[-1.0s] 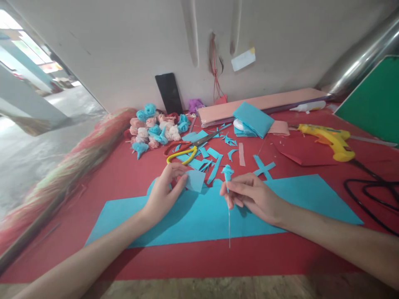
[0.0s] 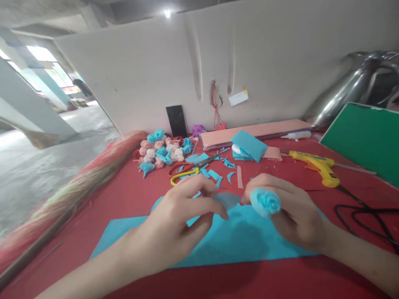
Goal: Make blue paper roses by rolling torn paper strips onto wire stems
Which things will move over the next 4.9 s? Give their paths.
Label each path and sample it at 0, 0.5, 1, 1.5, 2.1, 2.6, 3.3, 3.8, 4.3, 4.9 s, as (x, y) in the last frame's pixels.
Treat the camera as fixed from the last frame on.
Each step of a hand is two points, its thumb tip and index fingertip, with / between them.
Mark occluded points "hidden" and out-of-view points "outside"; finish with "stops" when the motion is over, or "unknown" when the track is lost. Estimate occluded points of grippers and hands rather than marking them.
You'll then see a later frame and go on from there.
blue paper rose on wire stem: (266, 202) (248, 195) (245, 205) (267, 195) (253, 182) (248, 209) (246, 211) (239, 199) (237, 193) (233, 187)
blue paper petal piece: (227, 200) (233, 184) (228, 195) (226, 186) (226, 183) (231, 187) (243, 199) (232, 187) (233, 181) (226, 180)
left hand: (205, 207)/(227, 221) (249, 205)/(261, 204) (240, 209)/(255, 210) (228, 191)/(250, 189) (226, 187)/(228, 165) (228, 191)/(245, 188) (239, 211)/(263, 222) (240, 202)/(249, 219) (243, 200)/(252, 206) (239, 196)/(247, 201)
right hand: (260, 202)/(246, 213) (249, 208)/(248, 235) (239, 211)/(228, 224) (250, 198)/(236, 203) (238, 193)/(230, 206) (242, 205)/(230, 211) (250, 210)/(235, 215) (236, 196)/(235, 214) (233, 197)/(233, 201) (237, 198)/(237, 207)

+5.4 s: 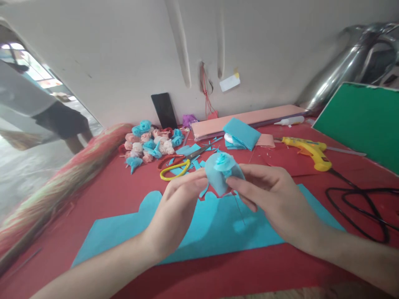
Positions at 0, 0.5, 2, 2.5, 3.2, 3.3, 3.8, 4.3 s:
blue paper rose on wire stem: (223, 164) (221, 172) (215, 187) (217, 185) (219, 191) (218, 192) (216, 192) (216, 187)
blue paper petal piece: (216, 179) (218, 186) (218, 203) (218, 201) (223, 206) (223, 207) (229, 209) (222, 197)
left hand: (215, 177)/(230, 183) (223, 184)/(225, 192) (226, 199)/(225, 223) (223, 196)/(228, 217) (229, 205)/(230, 216) (230, 205)/(230, 216) (231, 206)/(229, 215) (223, 196)/(226, 204)
right hand: (222, 178)/(231, 197) (219, 191)/(224, 205) (222, 198)/(224, 225) (215, 197)/(226, 224) (222, 207)/(225, 220) (221, 208)/(226, 222) (225, 210)/(222, 220) (213, 206)/(215, 215)

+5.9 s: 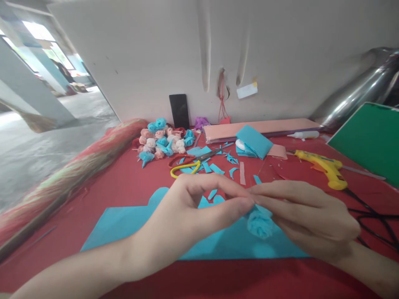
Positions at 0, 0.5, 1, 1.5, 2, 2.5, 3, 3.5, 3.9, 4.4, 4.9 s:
blue paper rose on wire stem: (261, 223) (260, 233) (255, 236) (251, 237) (259, 220) (255, 184) (254, 187) (250, 195) (245, 204) (238, 217) (237, 222)
blue paper petal piece: (262, 210) hidden hidden hidden (262, 207) (250, 193) (253, 197) (257, 206) (259, 209) (254, 222) (255, 232)
left hand: (254, 201)/(259, 213) (249, 213)/(262, 212) (255, 212)/(260, 218) (262, 207)/(274, 232) (256, 204)/(260, 215) (237, 176)/(249, 166) (256, 196)/(246, 158) (259, 202)/(252, 161) (248, 210)/(264, 168) (241, 224)/(287, 187) (238, 233)/(303, 212)
right hand: (266, 214)/(245, 209) (267, 218)/(247, 215) (270, 219)/(252, 222) (263, 219)/(252, 228) (259, 209)/(247, 214) (248, 195)/(243, 207) (248, 201)/(250, 216) (252, 211)/(257, 228) (263, 212)/(270, 241) (271, 217)/(256, 238) (271, 224)/(249, 243)

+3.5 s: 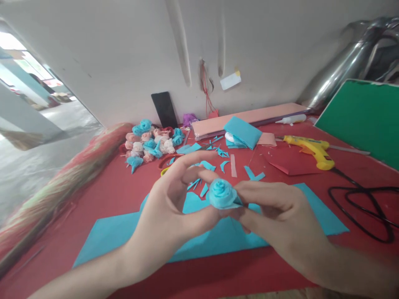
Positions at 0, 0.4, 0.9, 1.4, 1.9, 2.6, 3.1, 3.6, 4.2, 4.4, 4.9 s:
blue paper rose on wire stem: (221, 193) (217, 203) (209, 218) (209, 223) (208, 217) (217, 198) (222, 205) (218, 215) (214, 229) (216, 238) (221, 252)
blue paper petal piece: (228, 204) (231, 206) (226, 221) (228, 232) (226, 223) hidden hidden hidden hidden hidden hidden
left hand: (230, 199)/(220, 156) (222, 209)/(230, 163) (216, 224)/(253, 181) (213, 234)/(268, 207) (212, 226)/(256, 194) (213, 214)/(231, 167) (224, 214)/(245, 167) (223, 218)/(251, 175) (209, 186)/(218, 200) (212, 203)/(207, 223) (214, 230)/(212, 238)
right hand: (225, 208)/(228, 227) (238, 208)/(244, 239) (242, 214)/(232, 236) (244, 221)/(227, 242) (239, 221)/(226, 237) (234, 207)/(229, 226) (238, 209)/(229, 232) (241, 221)/(236, 251) (226, 209)/(216, 217) (224, 213)/(213, 217) (222, 213)/(214, 219)

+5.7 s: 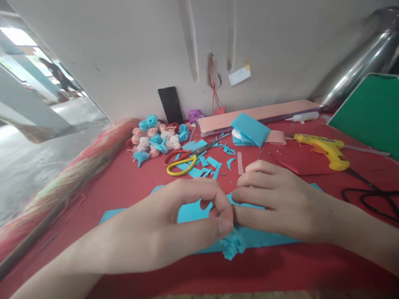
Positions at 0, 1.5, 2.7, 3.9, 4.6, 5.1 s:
blue paper rose on wire stem: (232, 244) (231, 238) (238, 256) (235, 182) (234, 187) (237, 190)
left hand: (232, 222)/(227, 238) (247, 228)/(243, 232) (243, 239)/(244, 247) (224, 184)/(230, 193) (224, 186)/(228, 199) (223, 193)/(229, 206)
right hand: (240, 208)/(232, 216) (239, 229)/(242, 255) (250, 249)/(291, 265) (233, 198)/(241, 233) (235, 203)/(240, 234) (234, 211)/(248, 249)

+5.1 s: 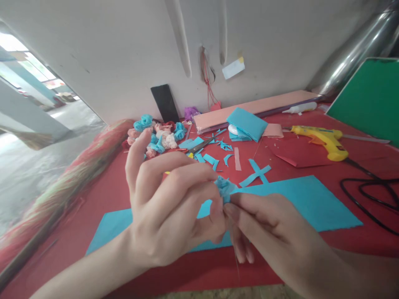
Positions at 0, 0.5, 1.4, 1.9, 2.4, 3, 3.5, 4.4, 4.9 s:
blue paper rose on wire stem: (225, 188) (226, 192) (233, 213) (238, 222) (229, 199) (221, 178) (225, 181) (222, 200) (227, 197)
left hand: (210, 192)/(215, 205) (223, 200)/(227, 177) (240, 224)/(235, 191) (223, 212)/(243, 214) (225, 214)/(235, 205) (228, 193)/(227, 206) (231, 193)/(231, 197) (230, 217)/(233, 215) (236, 202)/(238, 207)
right hand: (224, 209)/(238, 247) (229, 210)/(241, 244) (242, 220)/(218, 223) (245, 210)/(217, 215) (221, 207)/(220, 237) (215, 194)/(216, 223) (225, 192)/(224, 214) (216, 214)/(226, 246) (227, 201)/(229, 218)

